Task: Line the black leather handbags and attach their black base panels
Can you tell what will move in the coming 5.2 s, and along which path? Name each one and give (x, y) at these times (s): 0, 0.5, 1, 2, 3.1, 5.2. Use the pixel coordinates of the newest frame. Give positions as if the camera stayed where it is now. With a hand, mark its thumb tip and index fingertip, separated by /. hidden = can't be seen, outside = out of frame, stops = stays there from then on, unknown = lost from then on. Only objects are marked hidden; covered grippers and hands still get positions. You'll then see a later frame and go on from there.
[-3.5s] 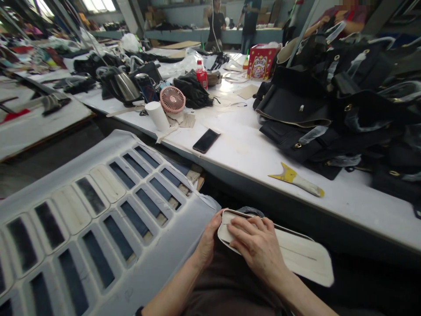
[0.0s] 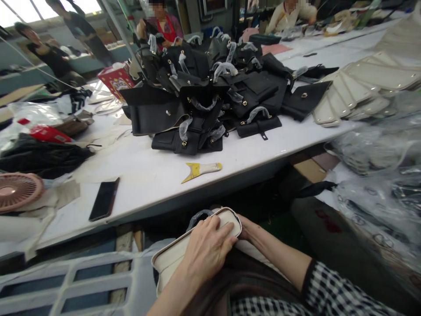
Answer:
left hand: (235, 236)/(233, 232) (231, 229)/(231, 231) (225, 214)/(231, 212) (228, 223)/(233, 215) (195, 235)/(198, 219) (230, 251)/(226, 235)

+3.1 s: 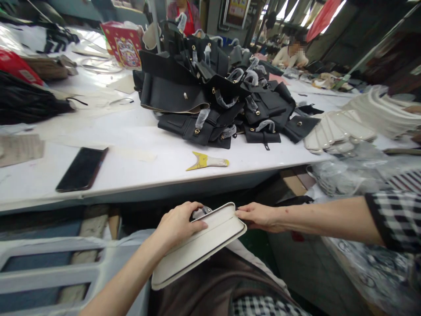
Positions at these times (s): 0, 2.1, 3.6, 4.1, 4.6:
black handbag with cream-lined base panel: (199, 244) (206, 238) (207, 236) (206, 237) (204, 238)
left hand: (202, 223)/(204, 208) (240, 241)/(237, 226) (221, 225)/(228, 204) (221, 227)/(227, 208) (223, 231)/(227, 207)
right hand: (233, 212)/(234, 221) (221, 223)/(211, 221) unknown

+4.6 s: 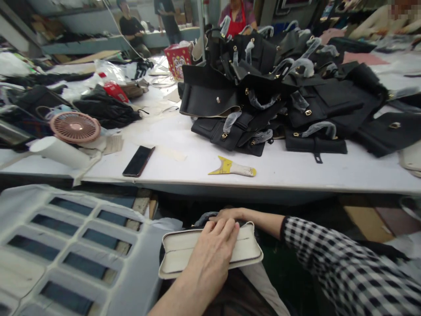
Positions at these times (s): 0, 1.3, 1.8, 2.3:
black handbag with cream-lined base panel: (210, 248) (210, 255) (201, 261) (209, 256)
right hand: (208, 203)/(210, 206) (188, 231)/(185, 234) (163, 238)/(165, 235) (178, 239)/(176, 229)

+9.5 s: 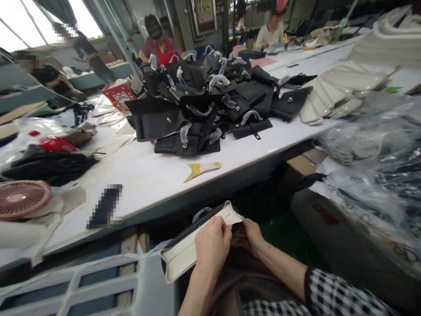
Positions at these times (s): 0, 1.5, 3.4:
left hand: (226, 227)/(224, 233) (190, 263)/(192, 265) (168, 266)/(176, 260)
right hand: (239, 214)/(237, 222) (206, 277)/(195, 260) (186, 223)/(177, 216)

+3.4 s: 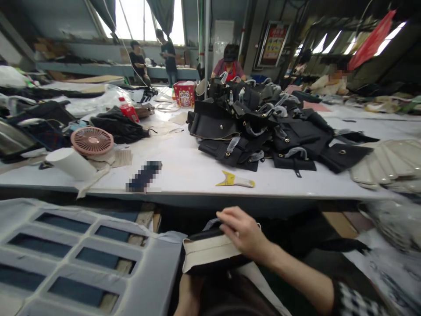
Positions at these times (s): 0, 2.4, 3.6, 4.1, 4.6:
yellow forked scraper tool: (236, 181) (277, 243) (281, 274) (276, 271) (272, 272)
left hand: (185, 257)/(192, 256) (268, 250)/(272, 251) (269, 248)/(276, 239) (267, 248)/(276, 233) (268, 247)/(276, 221)
right hand: (224, 225)/(217, 214) (279, 249)/(280, 246) (273, 254)/(273, 275) (268, 252)/(272, 275) (266, 252)/(268, 276)

